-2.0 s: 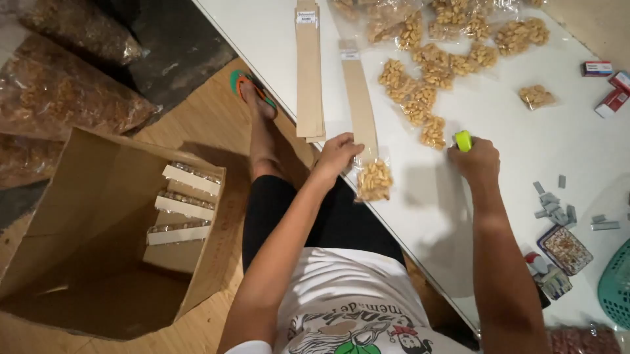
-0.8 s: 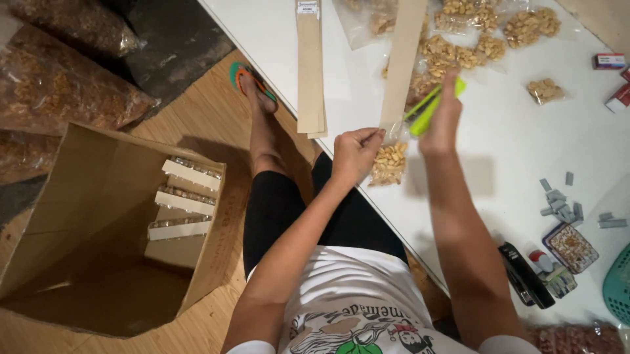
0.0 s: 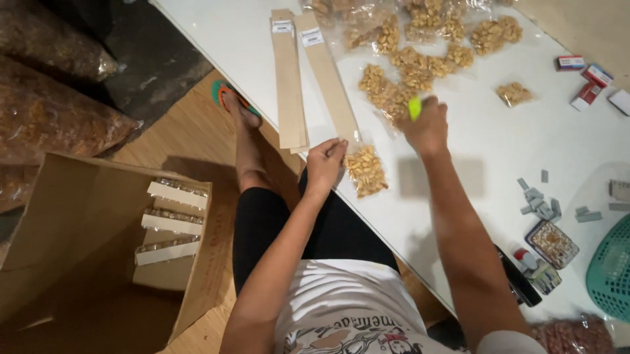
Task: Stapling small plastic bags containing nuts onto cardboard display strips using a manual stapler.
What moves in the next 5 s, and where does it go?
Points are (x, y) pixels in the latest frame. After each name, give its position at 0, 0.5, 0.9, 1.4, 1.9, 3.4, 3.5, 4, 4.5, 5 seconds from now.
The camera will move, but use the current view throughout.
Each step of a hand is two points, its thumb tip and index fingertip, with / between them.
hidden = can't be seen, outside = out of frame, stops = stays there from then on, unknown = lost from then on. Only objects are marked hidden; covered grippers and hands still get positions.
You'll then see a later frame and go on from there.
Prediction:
lime green stapler: (414, 109) (412, 142) (394, 130) (398, 111) (403, 89) (390, 107) (384, 108) (455, 91) (408, 114) (420, 95)
labelled cardboard display strip: (334, 93) (337, 96) (357, 86) (374, 89) (347, 103) (378, 101) (371, 103) (358, 121) (367, 114) (381, 104)
small bag of nuts: (370, 183) (372, 184) (372, 187) (374, 187) (377, 196) (382, 200) (385, 202) stops
small bag of nuts: (398, 113) (401, 119) (366, 155) (375, 159) (370, 163) hidden hidden hidden hidden hidden
small bag of nuts: hidden (376, 87) (376, 88) (376, 88) (377, 89) (378, 156) (377, 157) (374, 159) hidden hidden
small bag of nuts: hidden hidden hidden hidden hidden hidden hidden (446, 67) (380, 155) (384, 151)
left hand: (344, 142)/(343, 139) (341, 142)/(342, 138) (349, 142)/(353, 134) (363, 144)/(365, 142) (348, 147)/(351, 147) (365, 141)/(371, 137) (360, 141)/(364, 138) (357, 141)/(357, 139) (349, 120)/(364, 131) (371, 125)/(370, 149)
right hand: (399, 124)/(422, 105) (411, 146)/(418, 130) (372, 135)/(376, 129) (411, 72)/(392, 95) (378, 88)/(396, 86) (384, 62)/(380, 77) (383, 63)/(379, 80) (451, 96)/(464, 84) (388, 123)/(385, 121) (433, 56)/(413, 78)

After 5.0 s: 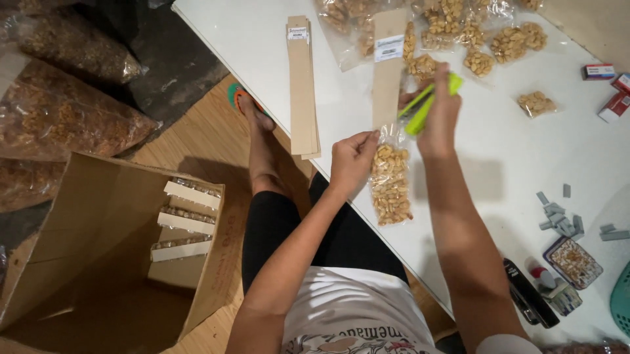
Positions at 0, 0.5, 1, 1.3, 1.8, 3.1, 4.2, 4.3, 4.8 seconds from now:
lime green stapler: (429, 104) (399, 109) (450, 113) (409, 143) (433, 127) (439, 105) (431, 113) (442, 99) (405, 95)
labelled cardboard display strip: (388, 113) (386, 118) (363, 135) (369, 129) (380, 121) (362, 147) (372, 143) (378, 141) (387, 147)
small bag of nuts: (394, 211) (395, 217) (397, 217) (398, 219) (396, 217) (400, 226) (402, 230) stops
small bag of nuts: (390, 160) (387, 163) (375, 161) hidden hidden hidden hidden hidden hidden
small bag of nuts: hidden hidden (422, 116) (374, 147) (386, 145) (366, 154) hidden hidden hidden
small bag of nuts: hidden hidden (390, 92) (390, 92) hidden (415, 121) (378, 152) (383, 153) (389, 156)
left hand: (378, 133)/(376, 158) (375, 142)/(380, 139) (355, 138)/(359, 139) (360, 131)/(365, 133) (371, 128)/(376, 128) (341, 137)/(347, 137) (354, 131)/(362, 131) (359, 136)/(367, 135) (368, 138)/(377, 147)
right hand: (443, 65)/(422, 87) (394, 61)/(397, 83) (428, 121)/(437, 117) (384, 151)/(389, 143) (413, 124)/(420, 127) (418, 125)/(429, 109) (404, 124)/(418, 102) (449, 65)/(439, 81) (434, 52)/(405, 75)

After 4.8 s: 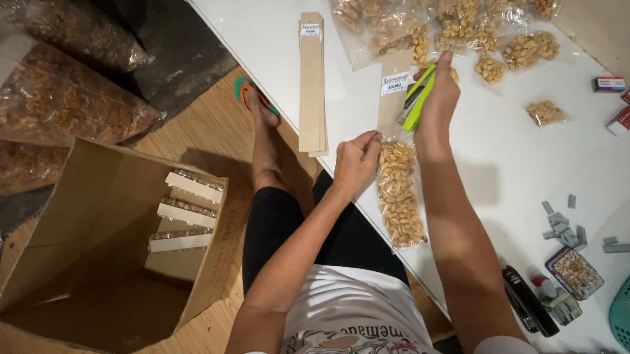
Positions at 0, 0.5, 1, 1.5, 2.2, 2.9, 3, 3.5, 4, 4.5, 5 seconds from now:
lime green stapler: (418, 96) (406, 108) (458, 127) (424, 136) (399, 103) (417, 118) (417, 116) (444, 88) (425, 104) (473, 172) (452, 90)
labelled cardboard display strip: (397, 148) (392, 154) (383, 162) (390, 159) (387, 167) (392, 171) (390, 170) (400, 169) (407, 167) (145, 246) (163, 272)
small bag of nuts: (408, 235) (408, 242) (412, 245) (412, 245) (415, 251) (416, 253) (414, 251) (414, 250) (409, 247) hidden hidden
small bag of nuts: (397, 157) (391, 164) (382, 163) hidden hidden hidden hidden hidden hidden hidden hidden
small bag of nuts: (424, 147) (424, 147) (429, 150) (388, 152) (393, 153) hidden hidden hidden hidden hidden hidden
small bag of nuts: (437, 73) (437, 73) (437, 73) (437, 73) (437, 73) (386, 141) (383, 140) (401, 141) (392, 158) hidden hidden
left hand: (378, 138)/(386, 148) (376, 145)/(386, 156) (358, 140)/(364, 139) (374, 126)/(379, 129) (372, 131)/(380, 133) (364, 130)/(371, 122) (371, 127)/(375, 121) (390, 119)/(394, 117) (377, 145)/(383, 135) (98, 280)/(111, 283) (304, 139)/(279, 130)
right hand: (450, 54)/(419, 76) (411, 68)/(415, 86) (433, 146)/(449, 143) (394, 140)/(403, 140) (396, 66)/(393, 87) (393, 125)/(393, 107) (392, 119)/(394, 106) (467, 46)/(440, 71) (441, 63)/(425, 87) (473, 140)/(460, 157) (437, 96)/(444, 73)

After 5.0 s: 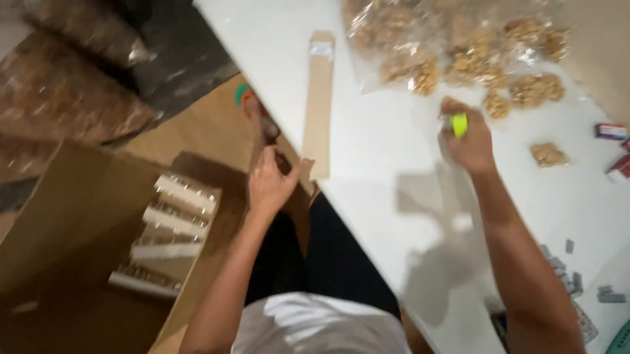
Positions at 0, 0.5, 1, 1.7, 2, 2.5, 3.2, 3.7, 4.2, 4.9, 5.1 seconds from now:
lime green stapler: (459, 125) (470, 1) (443, 89) (482, 211) (504, 209) (480, 190) (475, 175) (480, 177) (494, 212) (490, 182) (495, 179)
labelled cardboard display strip: (318, 105) (320, 106) (317, 98) (307, 88) (357, 86) (438, 97) (495, 115) (407, 103) (392, 100) (461, 102) (515, 121)
small bag of nuts: hidden hidden hidden (467, 181) (461, 193) (434, 215) (439, 213) (404, 213) (400, 193) hidden hidden
small bag of nuts: hidden hidden hidden (511, 164) (511, 164) (511, 164) (511, 164) (511, 164) (473, 205) (431, 206) (443, 216)
left hand: (306, 163)/(281, 151) (310, 158)/(304, 167) (302, 146)/(301, 152) (343, 156)/(342, 159) (372, 158)/(372, 163) (425, 168)/(430, 165) (432, 194)/(436, 191) (396, 190)/(398, 184) (391, 173)/(394, 166) (429, 180)/(430, 177) (445, 193)/(450, 191)
right hand: (443, 129)/(451, 107) (453, 52)/(467, 27) (446, 102)/(440, 70) (481, 224)/(480, 190) (484, 203)/(485, 199) (443, 185)/(455, 178) (513, 135)/(487, 140) (456, 184)/(466, 172) (469, 213)/(476, 205) (486, 162)/(476, 165) (531, 141)/(506, 147)

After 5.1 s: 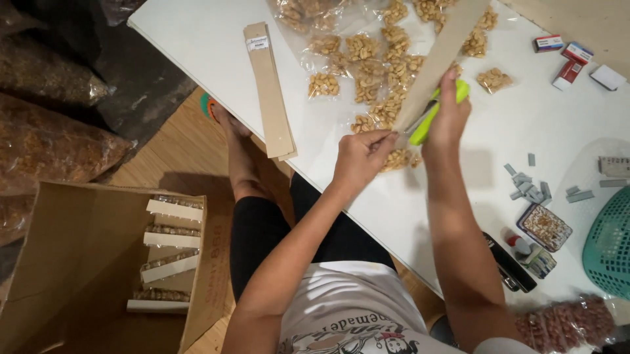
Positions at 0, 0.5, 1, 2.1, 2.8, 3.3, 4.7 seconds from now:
lime green stapler: (435, 113) (449, 102) (466, 123) (395, 110) (416, 116) (387, 104) (387, 116)
labelled cardboard display strip: (441, 54) (387, 66) (345, 68) (385, 73) (333, 83) (342, 79) (344, 93)
small bag of nuts: (396, 159) (392, 170) (366, 165) hidden hidden hidden hidden
small bag of nuts: hidden hidden (433, 133) (377, 161) (358, 160) hidden hidden
small bag of nuts: hidden hidden hidden hidden (394, 156) (361, 153) hidden
left hand: (394, 138)/(398, 136) (378, 144)/(379, 143) (348, 137)/(350, 132) (370, 147)/(375, 144) (340, 139)/(343, 134) (349, 134)/(353, 134) (343, 134)/(348, 128)
right hand: (452, 67)/(439, 81) (423, 108)/(440, 90) (442, 123)/(445, 115) (395, 65)/(387, 80) (390, 132)/(391, 119) (363, 107)/(377, 105) (364, 125)/(367, 118)

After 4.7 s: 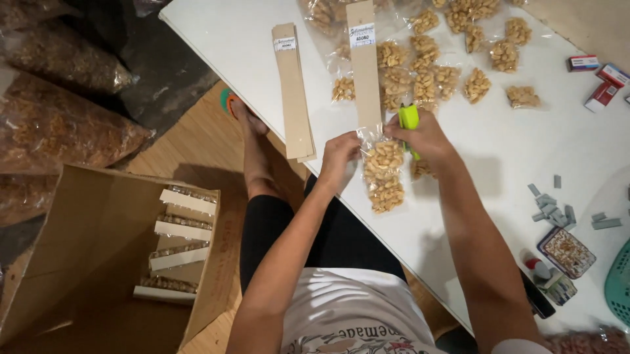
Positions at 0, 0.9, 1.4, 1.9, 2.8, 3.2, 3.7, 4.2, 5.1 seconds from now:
lime green stapler: (409, 125) (402, 112) (459, 118) (411, 115) (414, 99) (410, 100) (452, 150) (420, 118) (428, 88)
labelled cardboard display strip: (367, 98) (378, 107) (361, 120) (375, 115) (388, 111) (391, 110) (369, 136) (382, 130) (385, 144)
small bag of nuts: hidden hidden (440, 122) (388, 159) (391, 154) (393, 156) (383, 165) hidden hidden
small bag of nuts: (422, 168) (422, 168) (422, 168) (422, 168) hidden hidden (422, 171) (387, 149) (395, 151)
left hand: (363, 140)/(368, 134) (370, 141)/(378, 142) (359, 141)/(364, 140) (378, 132)/(382, 141) (382, 132)/(388, 148) (386, 134)/(393, 140) (361, 137)/(364, 138) (376, 131)/(381, 134) (377, 136)/(382, 138)
right hand: (385, 131)/(389, 125) (393, 82)/(392, 97) (441, 123)/(447, 121) (393, 131)/(392, 112) (422, 61)/(399, 80) (413, 63)/(394, 78) (432, 163)/(437, 160) (392, 131)/(398, 114) (407, 78)/(414, 82)

